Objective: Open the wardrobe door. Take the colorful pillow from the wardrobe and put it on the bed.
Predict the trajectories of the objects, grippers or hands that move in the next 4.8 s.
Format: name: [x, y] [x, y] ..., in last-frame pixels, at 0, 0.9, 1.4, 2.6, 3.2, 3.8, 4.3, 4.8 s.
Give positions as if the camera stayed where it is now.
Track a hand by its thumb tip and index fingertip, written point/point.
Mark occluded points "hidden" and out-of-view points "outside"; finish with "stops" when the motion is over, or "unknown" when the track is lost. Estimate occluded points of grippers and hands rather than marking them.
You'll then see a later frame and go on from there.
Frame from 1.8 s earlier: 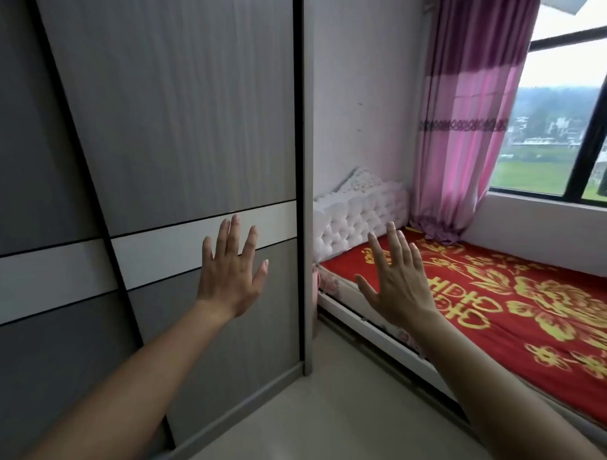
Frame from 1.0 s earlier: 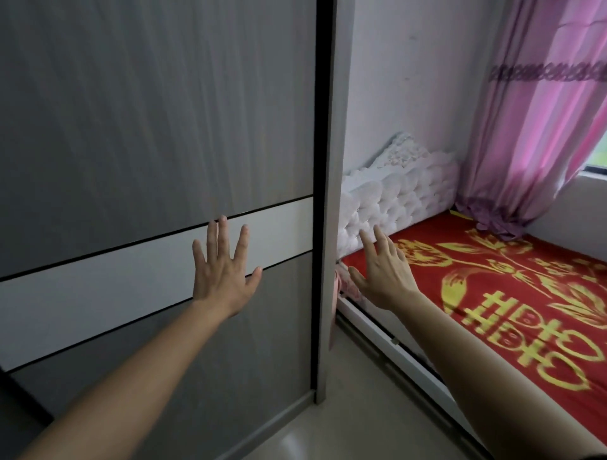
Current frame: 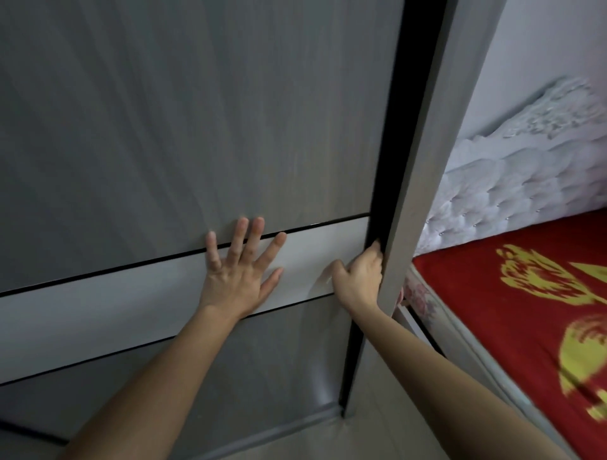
gray sliding wardrobe door with white stripe: [199, 289] [52, 323] outside [60, 405] stops
colorful feather-pattern pillow: hidden [258, 361] [258, 361] [258, 361] [258, 361] [258, 361] [247, 353] [256, 353]
left hand: [282, 268]/[279, 230] [146, 309]/[132, 265] outside [130, 311]/[117, 278] [224, 346]/[220, 321] [244, 407]/[240, 373] [233, 373]/[235, 374] [234, 339]/[236, 336]
right hand: [340, 263]/[379, 242] [260, 296]/[272, 253] [161, 344]/[167, 296] [248, 315]/[252, 288] [282, 345]/[286, 320] [261, 405]/[263, 369] [268, 373]/[262, 357] [271, 357]/[270, 338]

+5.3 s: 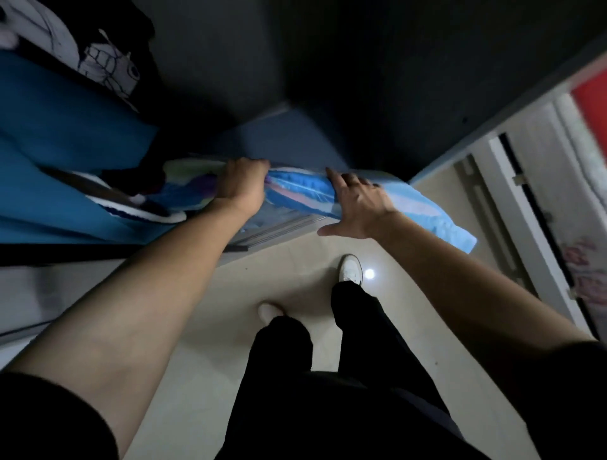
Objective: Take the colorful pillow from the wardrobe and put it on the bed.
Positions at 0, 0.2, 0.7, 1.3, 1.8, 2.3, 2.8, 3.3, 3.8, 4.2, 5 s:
colorful feather-pattern pillow: [308, 197] [301, 206] [293, 253] [360, 322] [399, 427] outside outside outside outside outside outside
left hand: [256, 175]/[263, 171] [247, 194]/[258, 185] [226, 235]/[253, 227] [315, 323]/[328, 320] [372, 396]/[384, 390] outside outside outside outside outside outside
right hand: [320, 233]/[332, 166] [328, 232]/[334, 180] [339, 298]/[327, 259] [453, 396]/[430, 353] outside outside outside outside outside outside outside

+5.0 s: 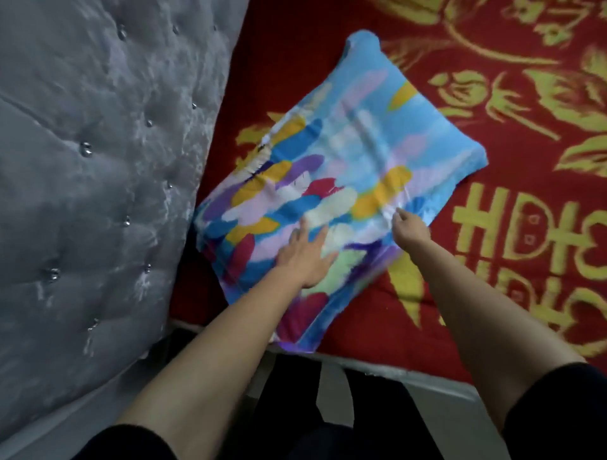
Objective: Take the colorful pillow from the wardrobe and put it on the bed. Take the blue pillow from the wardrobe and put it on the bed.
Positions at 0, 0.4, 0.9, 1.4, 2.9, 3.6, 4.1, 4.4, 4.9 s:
colorful feather-pattern pillow: [334, 188] [339, 193] [332, 184] [293, 88] [298, 123] [293, 134] stops
left hand: [336, 254]/[322, 223] [296, 195]/[264, 164] [270, 168]/[261, 164] [215, 86]/[212, 93] [259, 184]/[232, 160] [238, 112]/[157, 11] unknown
right hand: [395, 218]/[396, 216] [332, 232]/[383, 228] [352, 225]/[376, 207] [340, 121]/[353, 100] [321, 190]/[338, 170] [404, 112]/[449, 14] unknown

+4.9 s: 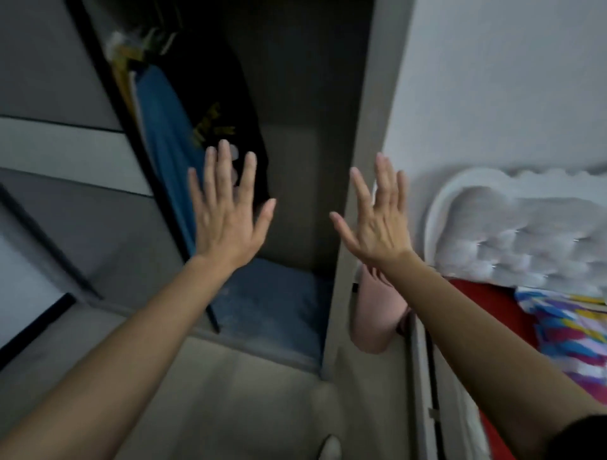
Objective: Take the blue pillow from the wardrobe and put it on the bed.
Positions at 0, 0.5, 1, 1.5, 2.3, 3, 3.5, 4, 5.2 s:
blue pillow: [270, 308] [270, 308] [270, 308] [270, 308] [270, 308] [272, 287] [251, 323] [263, 342] outside
left hand: [269, 198]/[245, 154] [213, 199]/[199, 168] [228, 180]/[224, 158] [249, 265]/[253, 245] [254, 322]/[264, 301] [252, 280]/[261, 270] [244, 297]/[253, 302] [247, 304]/[255, 311] [389, 397]/[463, 367]
right hand: [337, 210]/[360, 167] [264, 211]/[274, 180] [274, 183]/[291, 166] [269, 263]/[284, 255] [272, 333]/[284, 310] [273, 296]/[280, 280] [256, 331]/[268, 326] [251, 356]/[281, 349] outside

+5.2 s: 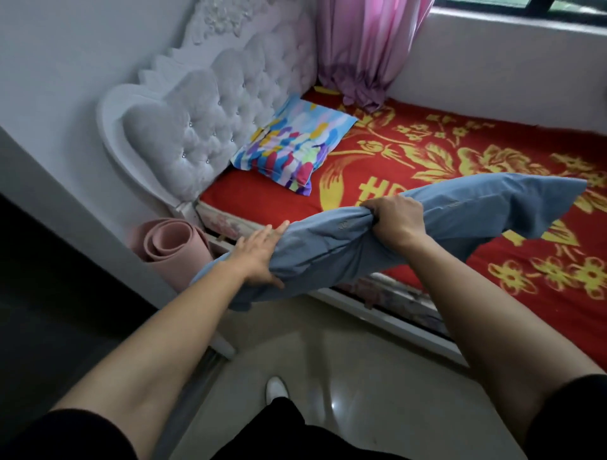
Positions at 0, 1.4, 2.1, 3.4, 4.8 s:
blue pillow: [365, 237] [300, 82] [306, 122] [291, 114] [288, 120]
left hand: [287, 288]/[284, 221] [259, 87]/[261, 79] [286, 135]/[281, 132] [271, 109]/[260, 104] [270, 128]/[262, 122]
right hand: [374, 217]/[363, 215] [322, 75]/[317, 70] [318, 125]/[332, 136] [302, 119]/[315, 119] [292, 140]/[305, 135]

